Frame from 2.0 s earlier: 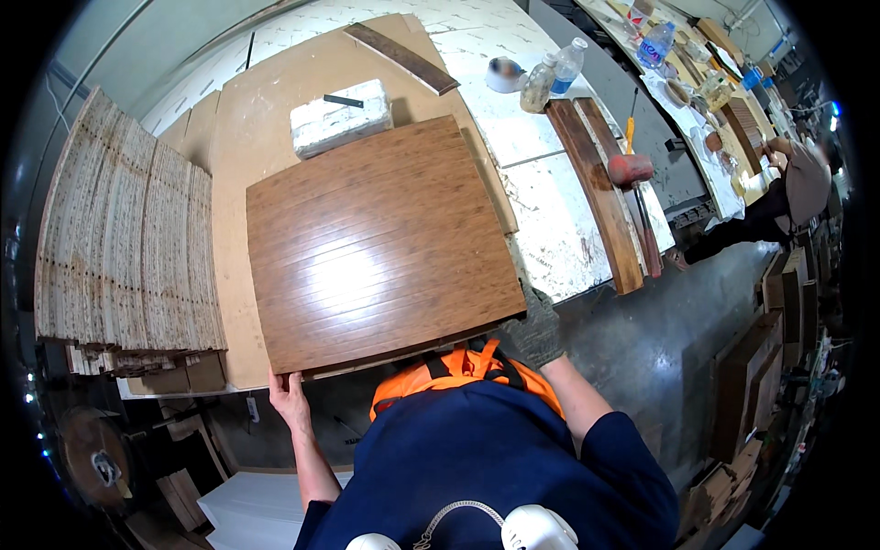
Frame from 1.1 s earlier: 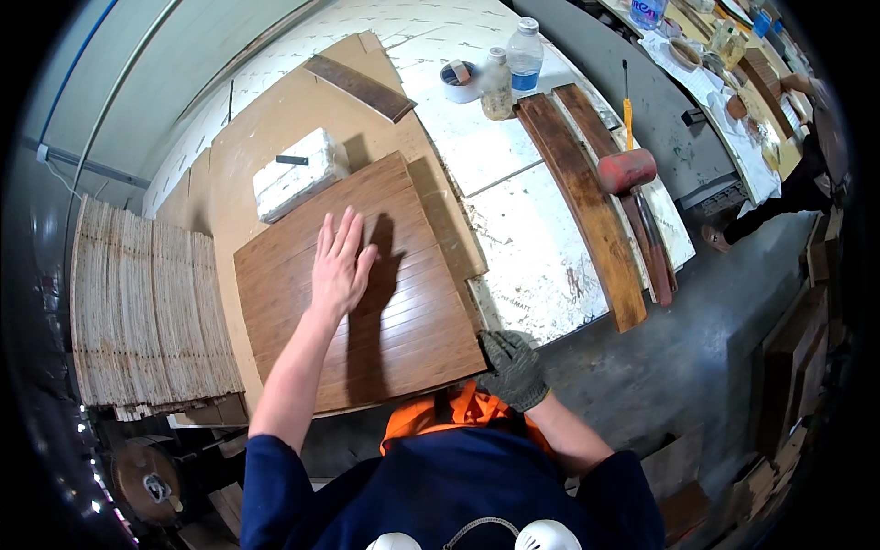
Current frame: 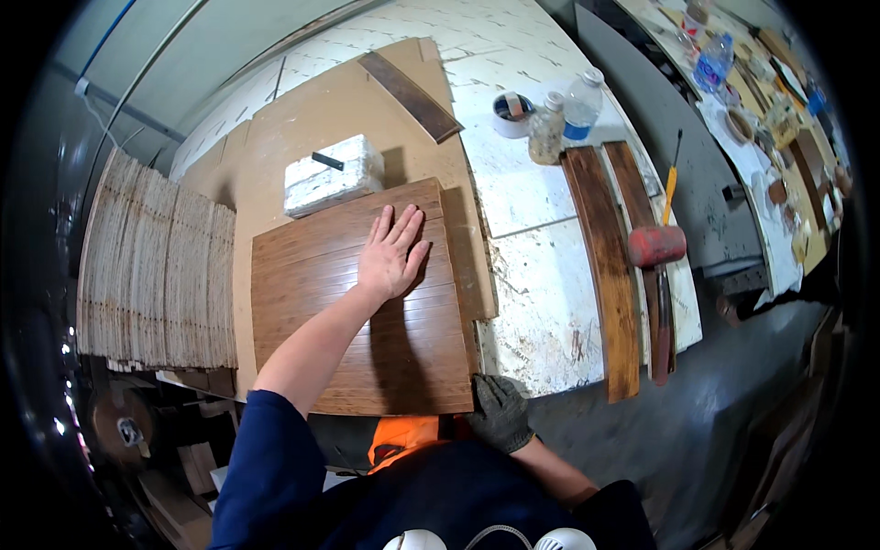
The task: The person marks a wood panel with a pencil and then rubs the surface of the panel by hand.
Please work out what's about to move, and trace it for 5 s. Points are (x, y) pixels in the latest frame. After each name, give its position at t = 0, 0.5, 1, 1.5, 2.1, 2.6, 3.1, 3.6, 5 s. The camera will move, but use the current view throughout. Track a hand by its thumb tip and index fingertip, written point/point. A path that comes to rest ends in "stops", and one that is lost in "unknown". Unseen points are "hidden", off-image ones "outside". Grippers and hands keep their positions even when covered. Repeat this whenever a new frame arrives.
small dark flat metal blade: (327, 161) (319, 160) (319, 180) (405, 404) (311, 411) (286, 358) (293, 337) (283, 309) (299, 342)
left hand: (421, 245)/(416, 212) (336, 198)/(333, 158) (324, 187)/(328, 173) (427, 407)/(401, 370) (323, 412)/(301, 389) (300, 406)/(285, 391) (303, 400)/(288, 390) (298, 407)/(281, 389) (279, 310)/(278, 291)
right hand: (469, 409)/(475, 379) (470, 408)/(474, 380) (470, 411)/(477, 379) (439, 424)/(428, 388) (352, 407)/(340, 387) (306, 363)/(306, 354) (313, 344)/(311, 330) (302, 314)/(299, 302) (485, 261)/(500, 240)

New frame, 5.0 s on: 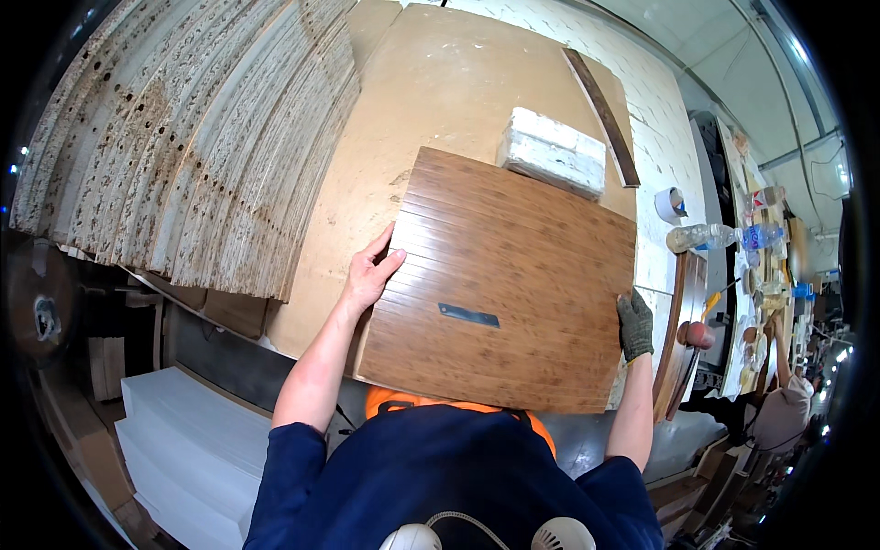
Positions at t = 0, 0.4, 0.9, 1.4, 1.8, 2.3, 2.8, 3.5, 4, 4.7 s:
left hand: (402, 252)/(395, 224) (391, 250)/(388, 228) (383, 249)/(382, 225) (405, 251)/(396, 226) (411, 252)/(401, 226) (407, 253)/(400, 229) (390, 250)/(387, 227) (403, 253)/(395, 228) (405, 253)/(398, 227) (404, 264)/(393, 237)
right hand: (620, 298)/(625, 285) (616, 310)/(618, 297) (608, 305)/(620, 290) (621, 307)/(629, 286) (625, 308)/(630, 290) (622, 315)/(627, 295) (612, 309)/(623, 297) (620, 310)/(627, 297) (622, 309)/(627, 299) (622, 315)/(624, 304)

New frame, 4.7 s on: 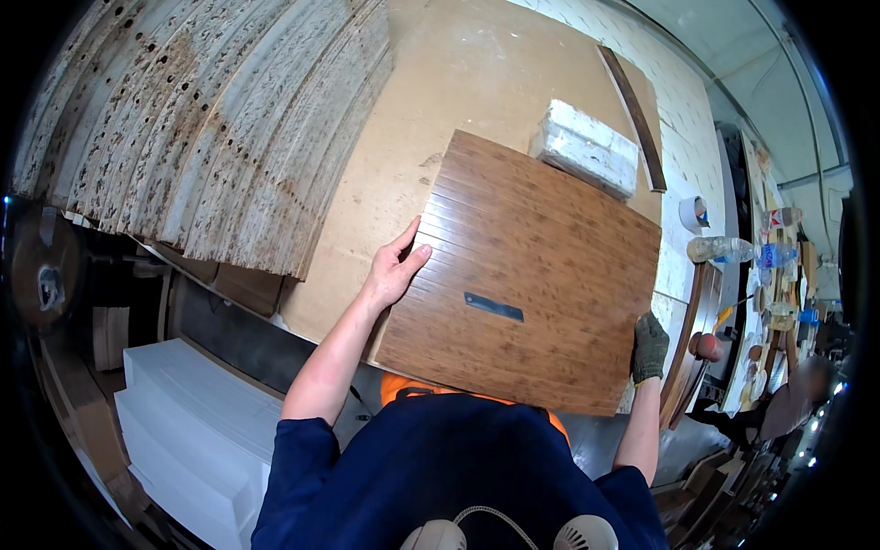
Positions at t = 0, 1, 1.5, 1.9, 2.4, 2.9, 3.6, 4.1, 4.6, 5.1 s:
brown grooved wood panel: (520, 272) (523, 274) (522, 275) (521, 276) (523, 276) (523, 277) (526, 278) (526, 281) (536, 288) (529, 281)
left hand: (430, 249)/(420, 220) (427, 257)/(419, 225) (419, 258)/(414, 231) (418, 253)/(413, 230) (416, 251)/(412, 228) (416, 249)/(414, 225) (416, 282)/(405, 244) (410, 281)/(404, 247) (404, 279)/(403, 246) (411, 280)/(403, 245)
right hand: (639, 318)/(642, 308) (634, 331)/(640, 315) (629, 339)/(638, 319) (629, 339)/(638, 320) (627, 339)/(636, 318) (627, 336)/(638, 312) (618, 355)/(632, 333) (616, 361)/(627, 344) (607, 360)/(624, 346) (615, 363)/(632, 339)

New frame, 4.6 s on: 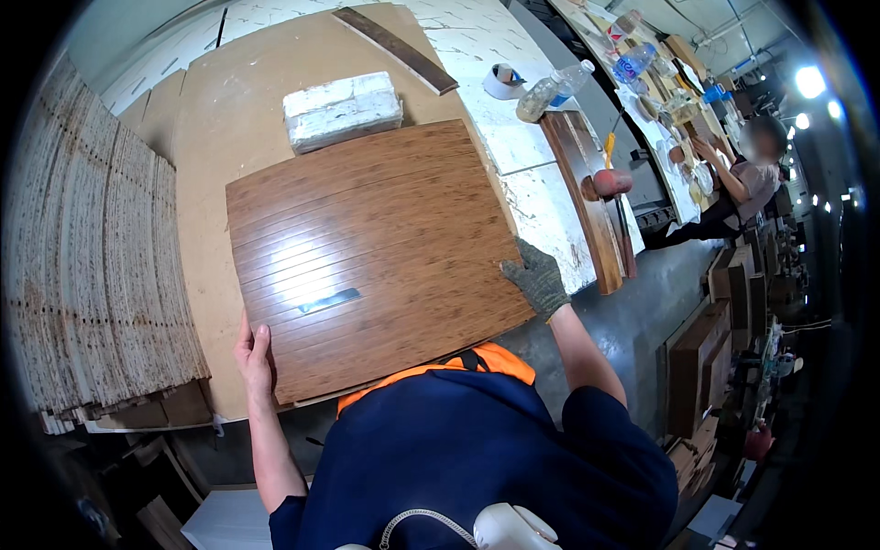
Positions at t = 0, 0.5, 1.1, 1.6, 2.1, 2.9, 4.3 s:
left hand: (265, 327)/(253, 302) (273, 324)/(255, 300) (274, 323)/(256, 299) (286, 350)/(262, 324) unknown
right hand: (501, 268)/(514, 243) (511, 265)/(514, 232) (515, 259)/(518, 228) (524, 277)/(523, 247) (522, 278)/(521, 248) (531, 295)/(529, 264) (517, 322)/(529, 267)

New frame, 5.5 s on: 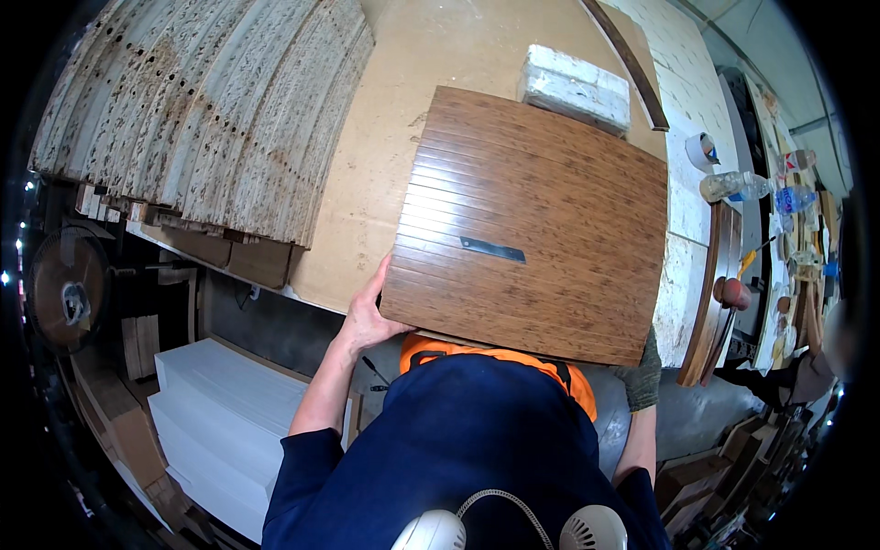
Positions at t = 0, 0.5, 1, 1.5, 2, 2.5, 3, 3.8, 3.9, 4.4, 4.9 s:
left hand: (420, 328)/(394, 252) (419, 328)/(395, 252) (418, 326)/(386, 255) (409, 325)/(387, 274) (409, 323)/(387, 277) (410, 322)/(389, 280) (416, 324)/(386, 271) (421, 325)/(389, 269) (421, 326)/(387, 270) (398, 280)/(383, 247) (470, 250)/(476, 240)
right hand: (605, 366)/(644, 320) (605, 368)/(645, 319) (606, 362)/(649, 322) (609, 363)/(640, 331) (610, 362)/(639, 334) (612, 364)/(637, 337) (611, 362)/(642, 328) (614, 370)/(643, 317) (615, 371)/(643, 316) (638, 329)/(656, 294) (608, 334)/(625, 303)

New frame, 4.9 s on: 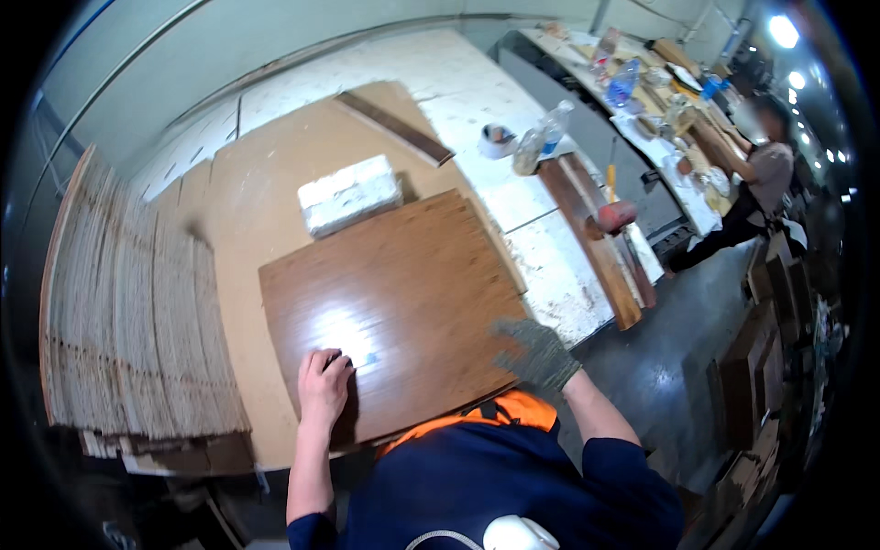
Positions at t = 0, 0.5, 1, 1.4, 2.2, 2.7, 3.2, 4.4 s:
small dark flat metal blade: (360, 356) (363, 352) (313, 302) (280, 266) (293, 335) (332, 446) (271, 334) (302, 366)
left hand: (350, 369)/(347, 359) (354, 364)/(346, 362) (357, 393)/(355, 381) (347, 458)/(355, 456) (373, 438)/(369, 434) (375, 437)/(372, 434) (379, 435)/(378, 433) (376, 434)/(379, 436)
right hand: (504, 357)/(501, 323) (488, 354)/(486, 322) (352, 391)/(344, 385) (290, 269)/(292, 265) (303, 329)/(300, 327) (321, 393)/(312, 398) (298, 342)/(275, 341) (286, 334)/(280, 340)

